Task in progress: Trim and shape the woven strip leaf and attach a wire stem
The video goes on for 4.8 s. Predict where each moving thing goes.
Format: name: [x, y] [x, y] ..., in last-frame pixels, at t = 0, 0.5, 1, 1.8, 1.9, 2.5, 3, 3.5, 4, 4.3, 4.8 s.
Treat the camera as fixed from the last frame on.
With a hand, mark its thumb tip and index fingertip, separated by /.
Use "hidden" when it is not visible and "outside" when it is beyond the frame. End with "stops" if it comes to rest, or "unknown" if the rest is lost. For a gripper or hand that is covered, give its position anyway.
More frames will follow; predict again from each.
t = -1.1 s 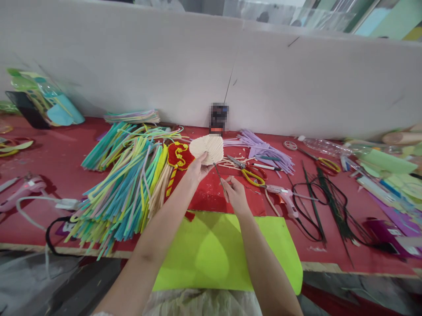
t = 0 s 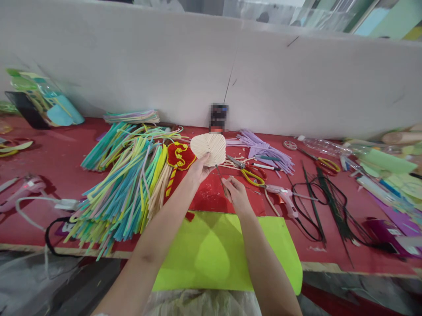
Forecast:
cream woven leaf with wire stem: [208, 148] [210, 145] [211, 143] [213, 142] [213, 141] [217, 140] [218, 139] [216, 140] [214, 143] [217, 142] [216, 146]
left hand: [210, 154]/[211, 151] [212, 152]/[211, 149] [213, 151]/[212, 147] [214, 151]/[213, 147] [215, 151]/[215, 147] [222, 154]/[220, 148] [223, 154]/[220, 146] [224, 155]/[220, 149] stops

